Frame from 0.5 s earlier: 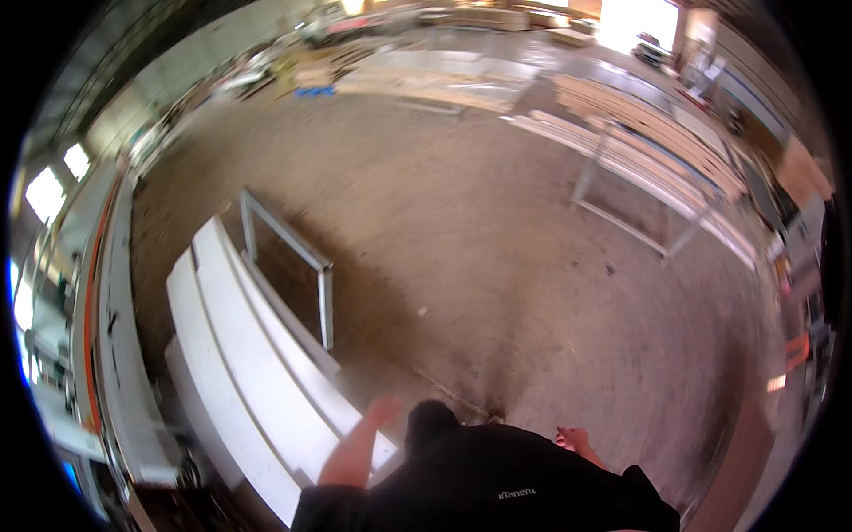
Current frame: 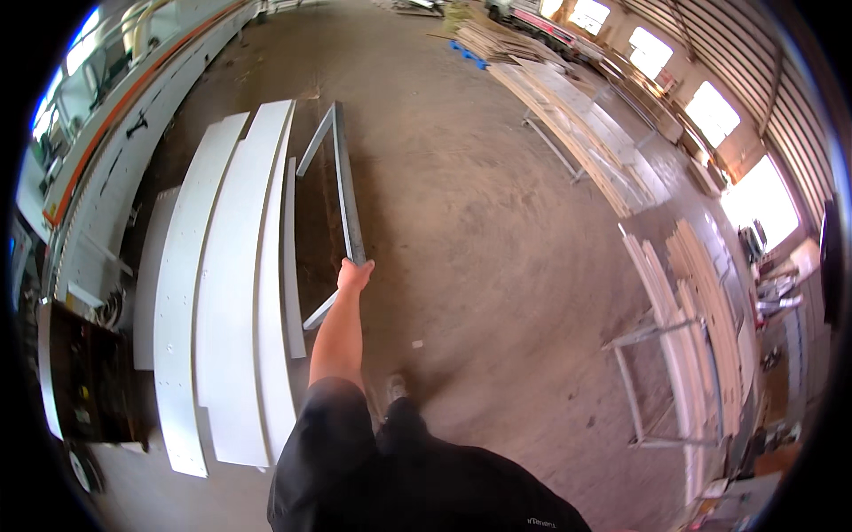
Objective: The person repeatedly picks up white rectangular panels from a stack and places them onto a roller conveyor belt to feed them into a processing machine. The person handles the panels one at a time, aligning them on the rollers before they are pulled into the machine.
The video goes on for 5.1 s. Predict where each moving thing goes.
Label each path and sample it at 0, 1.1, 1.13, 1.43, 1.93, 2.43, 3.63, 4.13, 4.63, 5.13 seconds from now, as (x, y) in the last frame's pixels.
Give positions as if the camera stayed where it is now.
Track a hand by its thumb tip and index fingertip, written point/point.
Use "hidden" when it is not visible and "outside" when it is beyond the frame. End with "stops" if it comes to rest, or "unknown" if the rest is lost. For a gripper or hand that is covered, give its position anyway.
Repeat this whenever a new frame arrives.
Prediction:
metal cart loaded with white panels: (253, 286) (335, 335) (335, 335) (356, 368) (368, 462) outside outside outside outside outside
left hand: (372, 266)/(350, 264) (427, 441)/(409, 445) (440, 441)/(422, 448) (524, 455)/(524, 456) (547, 488)/(543, 488) (557, 528)/(555, 526) outside outside outside outside
right hand: (522, 460)/(517, 466) (445, 306)/(426, 285) (444, 311)/(422, 290) (447, 366)/(429, 358) (449, 451)/(431, 444) outside/(435, 525) outside outside outside outside

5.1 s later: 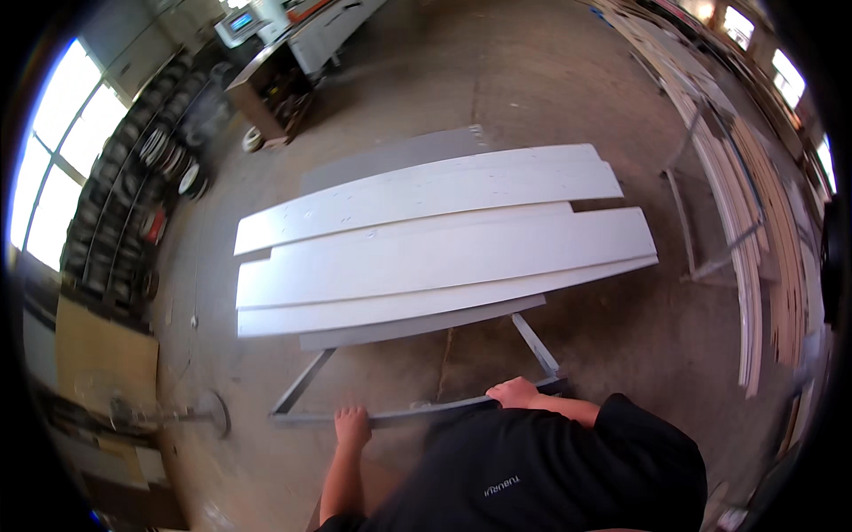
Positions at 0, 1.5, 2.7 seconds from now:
metal cart loaded with white panels: (433, 266) (458, 104) (387, 58)
left hand: (364, 423)/(363, 414) (546, 183)/(532, 186) (466, 63)/(456, 66)
right hand: (496, 403)/(495, 396) (571, 136)/(563, 125) (490, 50)/(485, 51)

